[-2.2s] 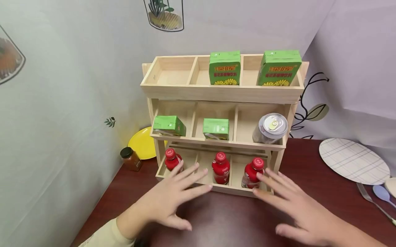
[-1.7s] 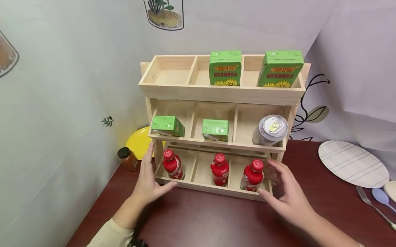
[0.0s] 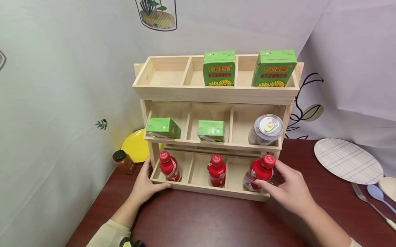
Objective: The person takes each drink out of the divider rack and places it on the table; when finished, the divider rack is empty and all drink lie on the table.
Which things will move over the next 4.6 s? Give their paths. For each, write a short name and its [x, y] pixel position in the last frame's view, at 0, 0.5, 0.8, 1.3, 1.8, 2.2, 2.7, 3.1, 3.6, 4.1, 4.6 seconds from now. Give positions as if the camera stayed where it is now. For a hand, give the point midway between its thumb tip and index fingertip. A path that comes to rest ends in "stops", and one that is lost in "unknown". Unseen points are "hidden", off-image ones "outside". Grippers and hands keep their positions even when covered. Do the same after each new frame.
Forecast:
red drink bottle: [259, 172] [278, 168] [295, 164] [297, 160] [290, 161] [290, 156] [288, 144] [288, 137] [289, 133] [293, 131] [293, 132]
right hand: [257, 176] [277, 171] [295, 165] [297, 159] [288, 162] [287, 157] [285, 146] [284, 140] [284, 138] [290, 138] [290, 140]

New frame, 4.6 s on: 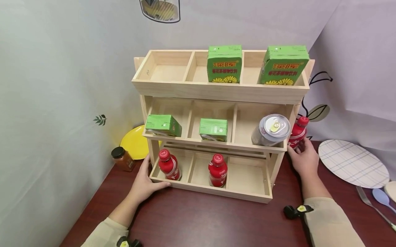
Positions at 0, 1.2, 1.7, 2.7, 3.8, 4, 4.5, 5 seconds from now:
right hand: [294, 140] [293, 176] [275, 202] [243, 192] [219, 174] [219, 174] [217, 174] [215, 178]

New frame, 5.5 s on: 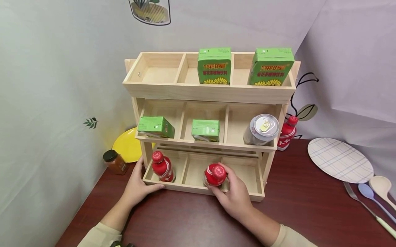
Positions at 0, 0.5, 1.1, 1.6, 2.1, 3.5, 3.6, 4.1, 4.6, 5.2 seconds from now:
red drink bottle: [215, 175] [223, 173] [223, 175] [229, 179] [244, 188] [294, 189] [297, 186] [300, 179] [306, 170] [306, 156]
right hand: [212, 177] [217, 177] [218, 180] [224, 183] [241, 192] [290, 195] [295, 192] [301, 184] [305, 174] [308, 161]

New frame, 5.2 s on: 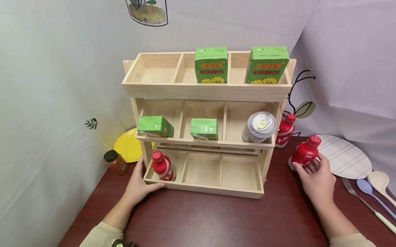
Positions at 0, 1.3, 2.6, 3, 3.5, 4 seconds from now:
red drink bottle: [304, 153] [299, 137] [298, 131] stops
right hand: [306, 158] [301, 142] [297, 139] [301, 136] [299, 144] [288, 160]

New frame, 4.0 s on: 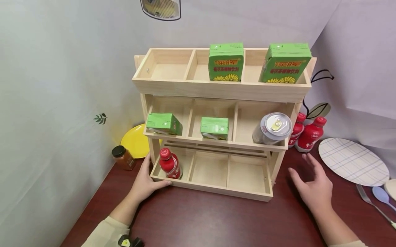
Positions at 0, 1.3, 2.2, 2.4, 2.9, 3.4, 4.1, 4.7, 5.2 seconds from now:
right hand: [300, 163] [270, 195] [244, 202] [235, 203] [214, 202] [202, 197] [184, 185] [172, 169] [169, 166]

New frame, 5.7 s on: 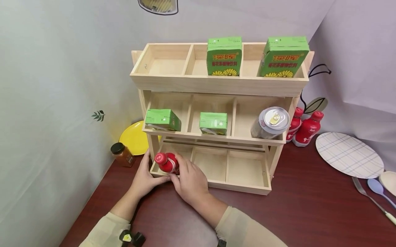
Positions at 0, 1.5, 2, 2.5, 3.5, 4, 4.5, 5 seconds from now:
red drink bottle: [168, 163] [194, 173] [210, 175] [235, 179] [264, 180] [284, 181] [298, 177] [294, 171]
right hand: [169, 165] [191, 175] [206, 177] [231, 180] [266, 184] [287, 187] [301, 181] [296, 176]

